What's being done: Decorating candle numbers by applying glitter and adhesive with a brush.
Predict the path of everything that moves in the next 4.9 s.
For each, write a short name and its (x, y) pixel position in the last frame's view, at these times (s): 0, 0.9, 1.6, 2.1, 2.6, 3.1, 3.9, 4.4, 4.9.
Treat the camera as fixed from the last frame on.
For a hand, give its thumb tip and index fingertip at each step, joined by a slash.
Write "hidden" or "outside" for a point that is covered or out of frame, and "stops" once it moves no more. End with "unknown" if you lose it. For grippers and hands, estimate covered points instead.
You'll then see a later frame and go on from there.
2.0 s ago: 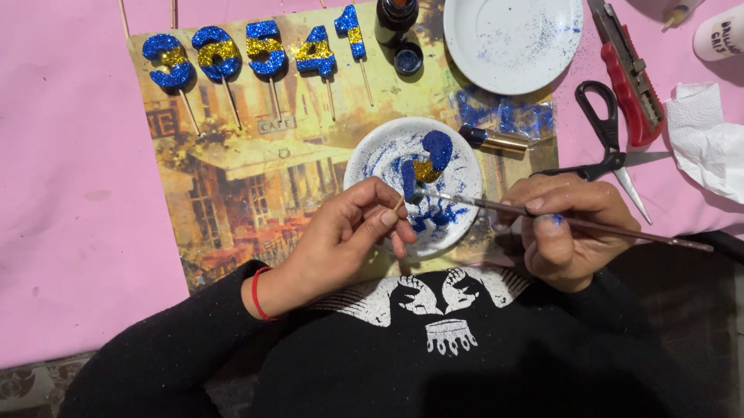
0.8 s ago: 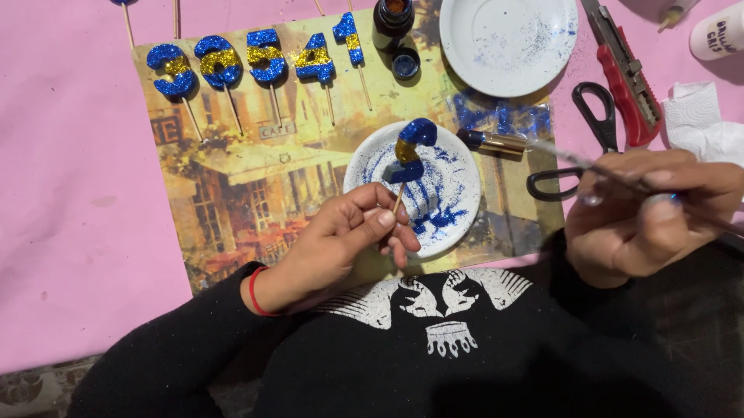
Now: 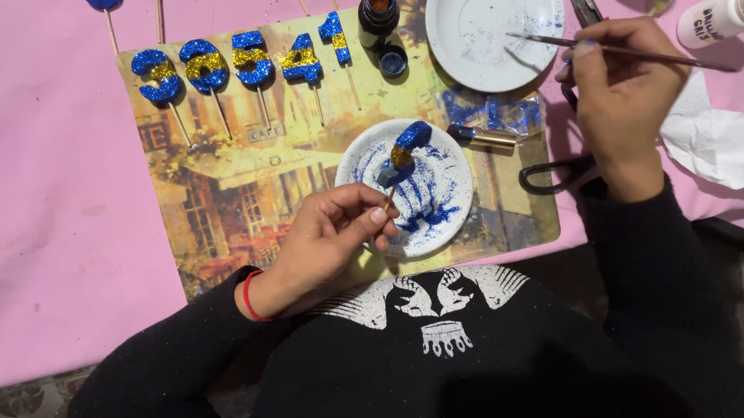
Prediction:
thin brown-handled paintbrush: (620, 51) (629, 116) (523, 250) (524, 246) (527, 247) (519, 243) (540, 240) (573, 239) (585, 226)
right hand: (581, 37)/(583, 33) (670, 93)/(652, 98) (496, 247)/(496, 227) (496, 237)/(495, 226) (497, 241)/(495, 226) (494, 237)/(495, 220) (518, 227)/(520, 220) (561, 223)/(568, 202) (564, 222)/(573, 208)

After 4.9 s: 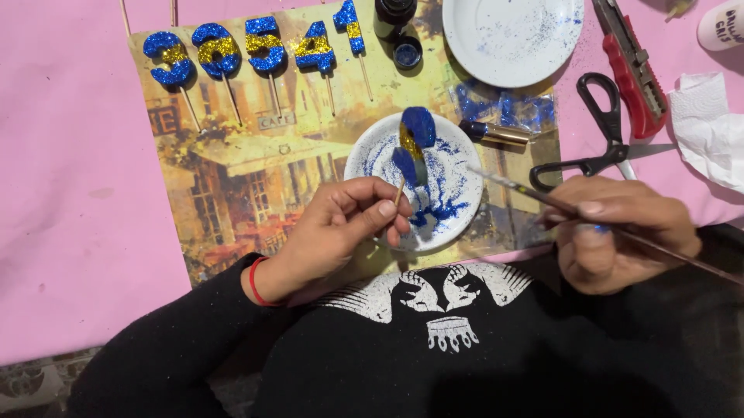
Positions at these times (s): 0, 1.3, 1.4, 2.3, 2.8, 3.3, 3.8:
blue and gold glitter number 2 candle: (412, 146) (416, 161) (416, 160) (416, 156) (418, 162) stops
thin brown-handled paintbrush: (604, 225) (649, 47) (638, 55) (635, 65) (561, 201) stops
right hand: (582, 220)/(592, 206) (611, 32)/(612, 33) (595, 40)/(600, 39) (638, 51)/(613, 66) (545, 199)/(537, 189) (534, 200)/(531, 188) (543, 200)/(534, 189)

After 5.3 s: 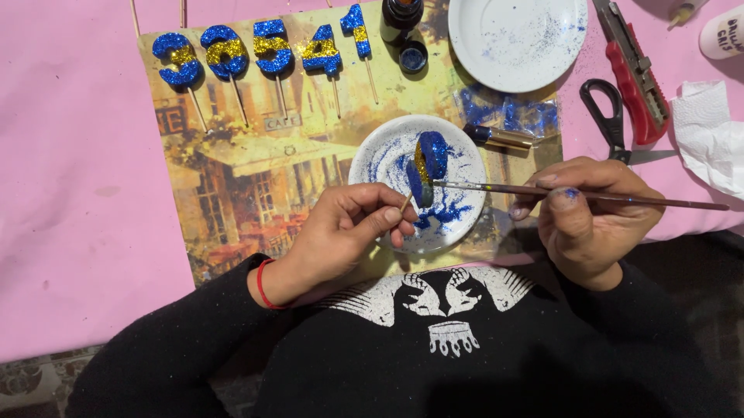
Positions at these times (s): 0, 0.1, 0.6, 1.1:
thin brown-handled paintbrush: (581, 195) (577, 194) (571, 197) (559, 215)
right hand: (555, 186)/(545, 179) (552, 187)/(544, 180) (548, 188)/(543, 180) (529, 210)/(525, 201)

